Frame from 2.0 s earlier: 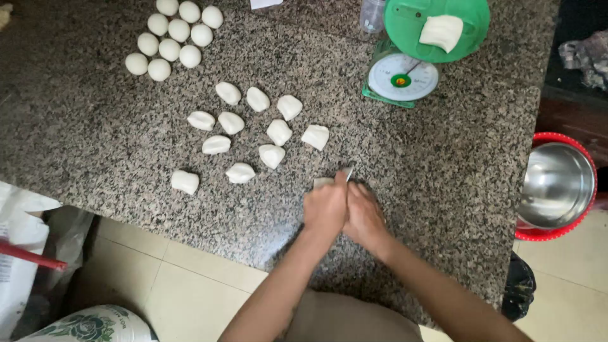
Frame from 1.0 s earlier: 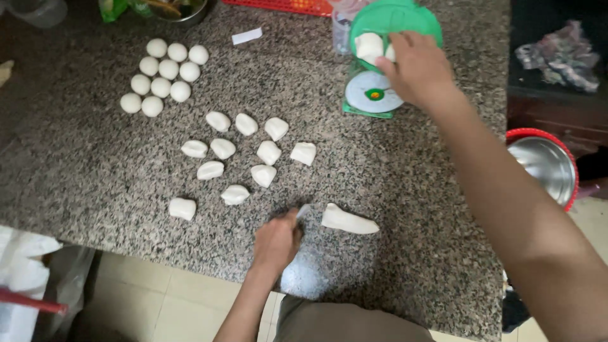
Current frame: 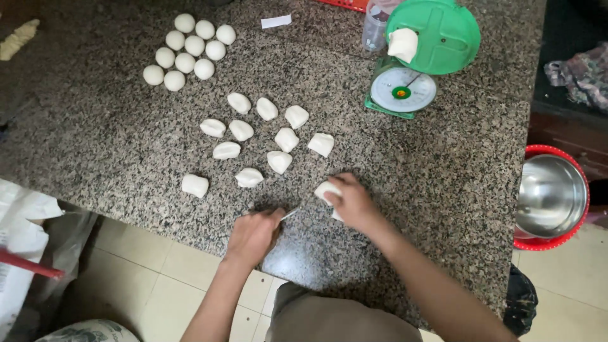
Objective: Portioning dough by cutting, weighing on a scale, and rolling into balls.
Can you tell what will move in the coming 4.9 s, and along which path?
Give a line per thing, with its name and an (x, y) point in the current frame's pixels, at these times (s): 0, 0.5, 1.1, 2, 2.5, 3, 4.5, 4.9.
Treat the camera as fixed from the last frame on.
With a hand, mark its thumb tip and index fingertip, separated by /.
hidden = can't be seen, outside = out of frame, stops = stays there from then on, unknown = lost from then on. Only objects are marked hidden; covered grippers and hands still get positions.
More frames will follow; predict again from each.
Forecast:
white plastic dough scraper: (291, 213) (314, 206) (344, 197) (351, 227) (320, 187) (355, 215) (281, 235) (316, 215)
log of white dough: (338, 215) (338, 215) (360, 214) (370, 218) (375, 224) (375, 224) (375, 224) (367, 225)
white dough piece: (328, 192) (226, 186) (229, 207) stops
white dough piece: (403, 44) (403, 44) (403, 44) (403, 44) (403, 44) (408, 56) (282, 196) (282, 196)
white dough piece: hidden hidden hidden (347, 203) (399, 119) (448, 55) stops
left hand: (272, 227)/(279, 221) (276, 230)/(279, 237) (342, 219)/(335, 196) (327, 245)/(343, 225) (301, 208)/(312, 185) (323, 222)/(349, 216) (266, 246)/(272, 238) (312, 228)/(313, 222)
right hand: (323, 195)/(327, 180) (211, 197)/(210, 175) (357, 227)/(365, 208) (359, 223)/(364, 211) (387, 124)/(401, 99) (400, 61)/(420, 52) (295, 195)/(303, 173) (360, 229)/(365, 216)

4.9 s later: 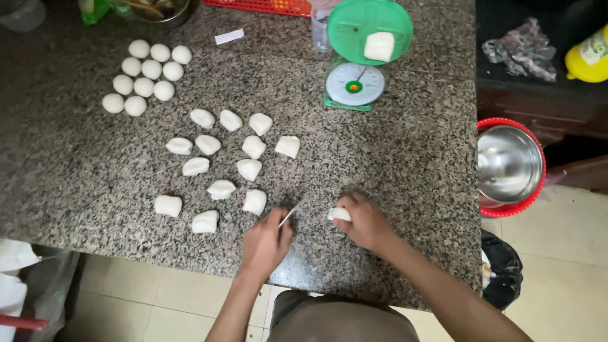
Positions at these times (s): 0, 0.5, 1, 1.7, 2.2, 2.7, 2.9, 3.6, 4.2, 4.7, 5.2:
white plastic dough scraper: (290, 214) (320, 180) (339, 177) (304, 204) (306, 202) (302, 205) (311, 150) (352, 33) outside stops
green kitchen scale: (362, 57) (362, 57) (362, 57) (362, 57) (362, 57) (362, 57) (362, 57) (356, 58) (402, 20) stops
log of white dough: (340, 215) (337, 188) (341, 192) (340, 195) (340, 195) (336, 191) (348, 197) (431, 137) (443, 118) (420, 133) (399, 147)
white dough piece: (379, 46) (379, 46) (379, 46) (379, 46) (350, 49) (298, 183) stops
left hand: (288, 226)/(288, 221) (319, 203)/(316, 195) (338, 201)/(335, 188) (296, 225)/(297, 206) (294, 221)/(295, 200) (297, 226)/(291, 210) (310, 153)/(299, 143) (349, 40)/(346, 53) (419, 0)/(414, 18) (407, 148)/(414, 147) (354, 183)/(356, 190)
right hand: (336, 220)/(339, 207) (328, 192)/(335, 178) (338, 198)/(340, 188) (396, 18)/(399, 11) (347, 54)/(354, 41) (330, 200)/(336, 181) (346, 199)/(351, 188) (438, 137)/(434, 134) (451, 120)/(450, 117) (435, 128)/(430, 124) (406, 147)/(405, 135)

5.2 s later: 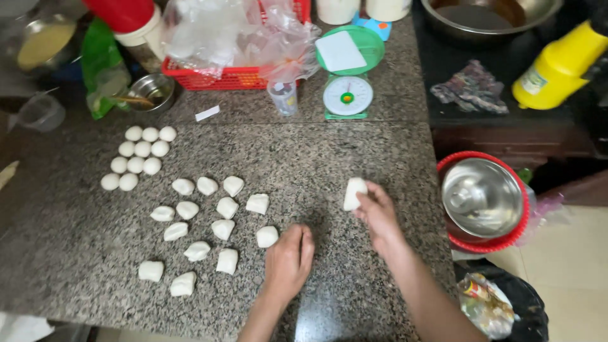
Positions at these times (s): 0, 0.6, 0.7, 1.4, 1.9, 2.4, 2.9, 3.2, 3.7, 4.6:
log of white dough: (354, 194) (311, 103) (291, 97) (267, 145) stops
white dough piece: (151, 271) (151, 271) (151, 271) (151, 271) (151, 271) (143, 272) (82, 243) (85, 241) (91, 235) hidden
left hand: (304, 235)/(309, 241) (309, 254)/(316, 268) (317, 255)/(317, 266) (271, 265)/(269, 283) (191, 257)/(202, 247) (148, 279)/(147, 260) (80, 227)/(87, 222) (110, 254)/(110, 255) (103, 230)/(101, 230) (114, 227)/(111, 230)
right hand: (357, 194)/(358, 182) (320, 102)/(324, 91) (296, 95)/(300, 84) (316, 193)/(323, 189) (266, 279)/(276, 271) (179, 277)/(189, 266) (118, 250)/(126, 235) (121, 248)/(127, 232) stops

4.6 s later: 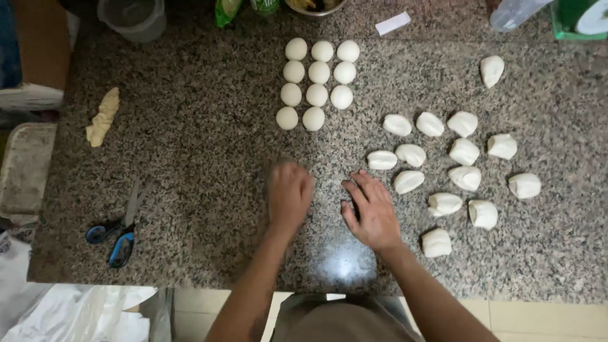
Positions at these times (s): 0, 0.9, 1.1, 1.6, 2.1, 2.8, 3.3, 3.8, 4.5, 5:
white dough piece: hidden (285, 189) (285, 190) (285, 194) (290, 176) (316, 166) (344, 120) stops
white dough piece: (382, 160) (382, 160) (382, 160) (382, 160) (382, 160) (382, 160) (382, 160) (308, 170) hidden hidden
left hand: (313, 178)/(304, 182) (298, 182)/(291, 189) (314, 171)/(305, 184) (298, 183)/(289, 190) (306, 165)/(297, 174) (323, 171)/(325, 151) (368, 139)/(373, 127) (314, 174)/(311, 152) (298, 168)/(290, 182) (316, 200)/(303, 213)

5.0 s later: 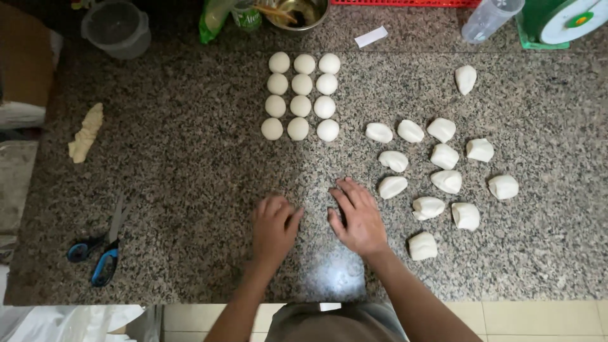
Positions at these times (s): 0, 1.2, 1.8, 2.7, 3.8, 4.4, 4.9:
white dough piece: hidden (267, 209) (267, 205) (266, 199) (271, 153) stops
white dough piece: (392, 187) (392, 187) (392, 187) (392, 187) (292, 218) (275, 218) (261, 218)
white dough piece: (393, 161) (393, 161) (393, 161) (393, 161) (393, 161) (393, 161) (359, 183)
left hand: (302, 209)/(290, 223) (276, 196)/(270, 212) (302, 204)/(291, 213) (275, 203)/(267, 185) (263, 192)/(262, 182) (315, 216)/(301, 225) (273, 206)/(267, 213)
right hand: (329, 211)/(330, 192) (327, 210)/(329, 191) (327, 211)/(329, 191) (327, 210)/(330, 190) (293, 199)/(301, 197) (346, 190)/(353, 175) (351, 182)/(362, 177)

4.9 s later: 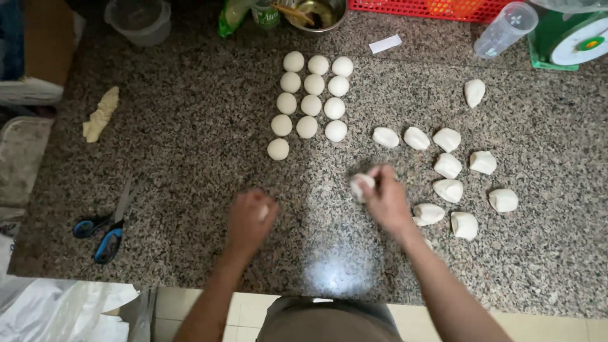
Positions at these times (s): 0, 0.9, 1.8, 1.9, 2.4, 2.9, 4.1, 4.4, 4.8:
white dough piece: (263, 212) hidden hidden (258, 205) (268, 197) (256, 226) (304, 151) stops
white dough piece: (362, 185) (338, 195) (338, 197) (337, 195) (338, 196) (337, 195) (292, 207) hidden hidden
left hand: (276, 201)/(269, 208) (271, 176)/(266, 187) (293, 206)/(281, 221) (272, 191)/(264, 201) (280, 186)/(273, 194) (268, 231)/(262, 213) (238, 221)/(228, 202) (305, 196)/(298, 201) (294, 194)/(284, 203)
right hand: (355, 183)/(365, 179) (339, 190)/(340, 181) (341, 189)/(342, 182) (341, 189)/(341, 182) (340, 190)/(341, 183) (339, 190)/(340, 184) (289, 200)/(297, 193) (327, 175)/(327, 171) (377, 135)/(386, 130)

